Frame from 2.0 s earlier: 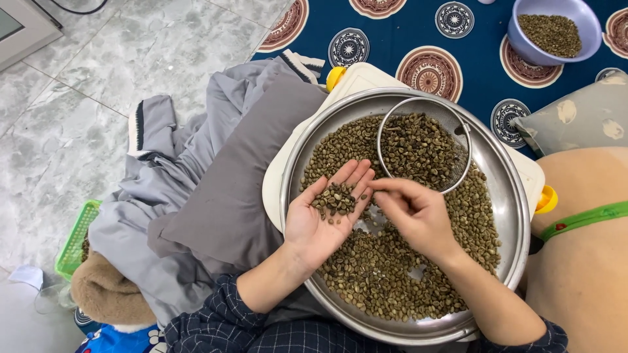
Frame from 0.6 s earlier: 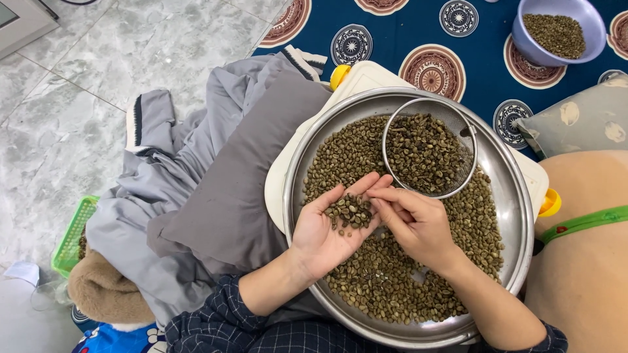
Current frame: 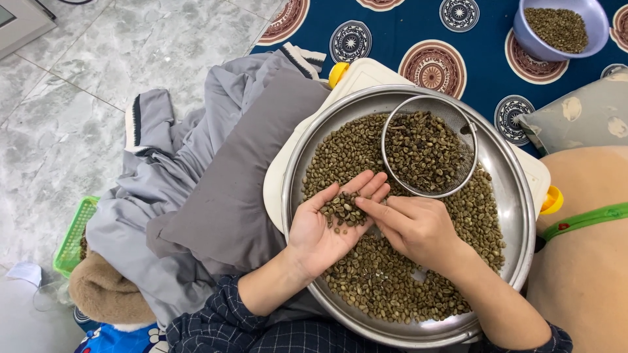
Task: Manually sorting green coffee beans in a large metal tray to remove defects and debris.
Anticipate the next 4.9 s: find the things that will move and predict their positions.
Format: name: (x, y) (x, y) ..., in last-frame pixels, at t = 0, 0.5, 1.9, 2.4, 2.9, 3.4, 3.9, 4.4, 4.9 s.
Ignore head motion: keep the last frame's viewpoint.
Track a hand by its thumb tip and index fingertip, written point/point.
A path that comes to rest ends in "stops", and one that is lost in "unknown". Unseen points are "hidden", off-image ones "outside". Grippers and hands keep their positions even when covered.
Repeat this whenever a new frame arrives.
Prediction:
left hand: (334, 183)/(368, 169) (334, 185)/(366, 171) (343, 192)/(376, 181) (345, 191)/(378, 182) (348, 196)/(384, 187) (351, 194)/(386, 188) (340, 191)/(369, 180) (343, 193)/(376, 183) (337, 188)/(375, 173)
right hand: (378, 205)/(360, 199) (395, 203)/(390, 199) (360, 231)/(355, 220) (363, 230)/(356, 221) (360, 232)/(351, 209) (360, 221)/(353, 212) (390, 205)/(374, 201) (365, 222)/(360, 213) (377, 221)/(367, 210)

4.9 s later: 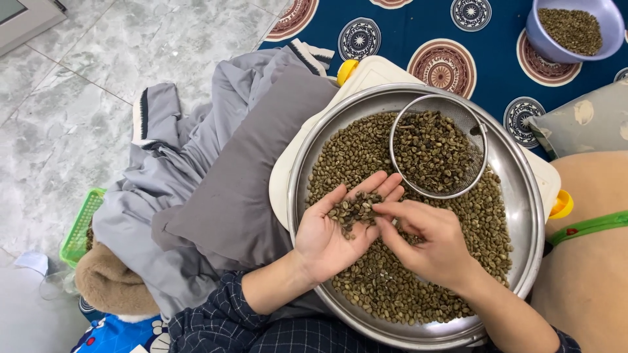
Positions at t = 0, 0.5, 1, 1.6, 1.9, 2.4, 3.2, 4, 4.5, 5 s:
handful of green coffee beans: (354, 211) (356, 212) (355, 216) (357, 219) (361, 217) (358, 219) (353, 215) (360, 216) (356, 222) (362, 221)
left hand: (342, 186)/(382, 171) (348, 193)/(386, 176) (350, 193)/(391, 180) (355, 194)/(390, 182) (355, 196)/(387, 184) (357, 195)/(392, 186) (353, 197)/(389, 186) (355, 203)/(385, 180) (355, 193)/(392, 184) (352, 195)/(385, 188)
right hand: (383, 220)/(373, 209) (389, 217)/(385, 210) (379, 220)/(373, 199) (379, 210)/(375, 201) (423, 189)/(410, 188) (378, 210)/(370, 201) (368, 227)/(367, 212) (419, 209)/(408, 214) (377, 220)/(360, 204) (396, 219)/(379, 223)

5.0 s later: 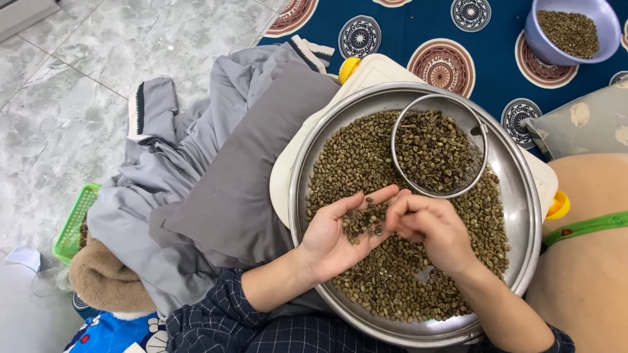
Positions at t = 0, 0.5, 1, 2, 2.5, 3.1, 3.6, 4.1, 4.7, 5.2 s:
left hand: (353, 193)/(386, 186) (364, 201)/(400, 197) (353, 185)/(390, 182) (356, 188)/(393, 188) (353, 187)/(391, 186) (357, 186)/(395, 186) (363, 197)/(401, 198) (365, 199)/(402, 200) (360, 191)/(397, 189) (346, 184)/(381, 178)
right hand: (398, 218)/(381, 221) (372, 225)/(368, 207) (422, 199)/(415, 200) (415, 190)/(404, 199) (370, 216)/(364, 207) (359, 237)/(357, 216) (359, 234)/(358, 219) (357, 238)/(354, 225) (364, 234)/(356, 231) (370, 215)/(363, 221)

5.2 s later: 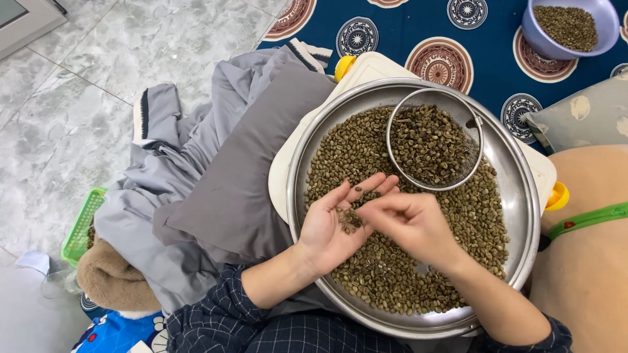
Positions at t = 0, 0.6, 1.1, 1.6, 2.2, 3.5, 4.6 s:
handful of green coffee beans: (353, 213) (357, 212) (358, 211) (358, 207) (365, 206) (357, 198) (354, 205)
left hand: (345, 181)/(379, 175) (347, 185)/(385, 180) (349, 184)/(387, 179) (340, 177)/(375, 167) (348, 185)/(386, 178) (326, 173)/(371, 158) (336, 176)/(377, 164)
right hand: (369, 211)/(361, 217) (365, 218)/(357, 209) (364, 215)/(360, 206) (398, 206)/(390, 215) (361, 232)/(349, 215) (373, 221)/(353, 209) (370, 209)/(365, 201)

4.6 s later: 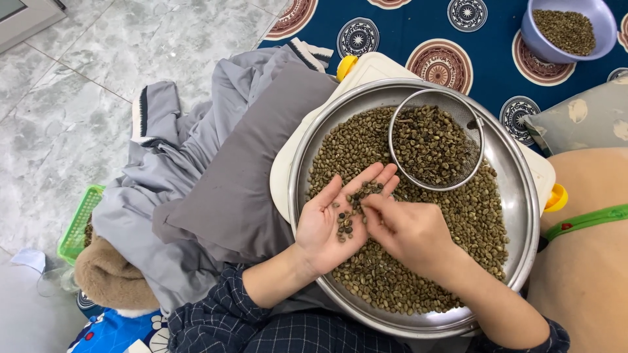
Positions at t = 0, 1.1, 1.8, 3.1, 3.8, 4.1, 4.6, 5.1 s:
handful of green coffee beans: (355, 204) (352, 207) (352, 225) (342, 199) (350, 206) (350, 208) (355, 211) (351, 227)
left hand: (337, 175)/(379, 163) (334, 176)/(375, 167) (345, 182)/(388, 177) (323, 174)/(362, 157) (332, 179)/(372, 165) (333, 178)/(372, 164) (341, 182)/(379, 169) (348, 186)/(390, 177)
right hand: (371, 208)/(366, 200) (370, 215)/(363, 205) (369, 215)/(359, 205) (361, 220)/(359, 210) (420, 186)/(438, 222) (376, 213)/(372, 191) (385, 210)/(380, 202) (369, 226)/(353, 202)

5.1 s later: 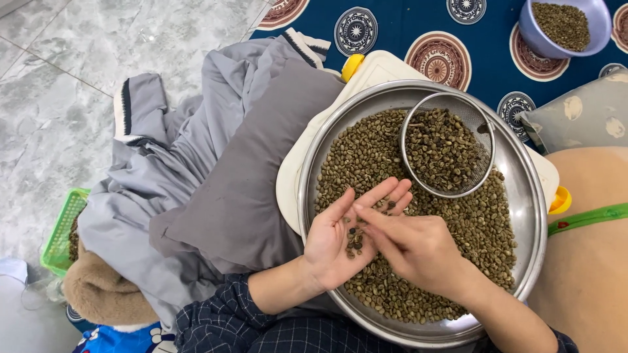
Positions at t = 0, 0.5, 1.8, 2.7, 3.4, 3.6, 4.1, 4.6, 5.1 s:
handful of green coffee beans: (356, 233) (356, 234) (357, 227) (360, 221) (357, 224) (356, 225) hidden hidden hidden
left hand: (352, 191)/(396, 180) (354, 191)/(398, 188) (349, 190)/(389, 183) (348, 192)/(388, 185) (350, 191)/(386, 186) (351, 192)/(386, 186) (337, 186)/(324, 223) (418, 137)/(424, 158) (466, 159)/(470, 147)
right hand: (374, 232)/(359, 209) (376, 228)/(363, 209) (375, 222)/(363, 210) (377, 237)/(367, 219) (372, 227)/(368, 220) (377, 222)/(371, 217) (398, 239)/(389, 235) (437, 220)/(437, 186) (422, 237)/(443, 221)

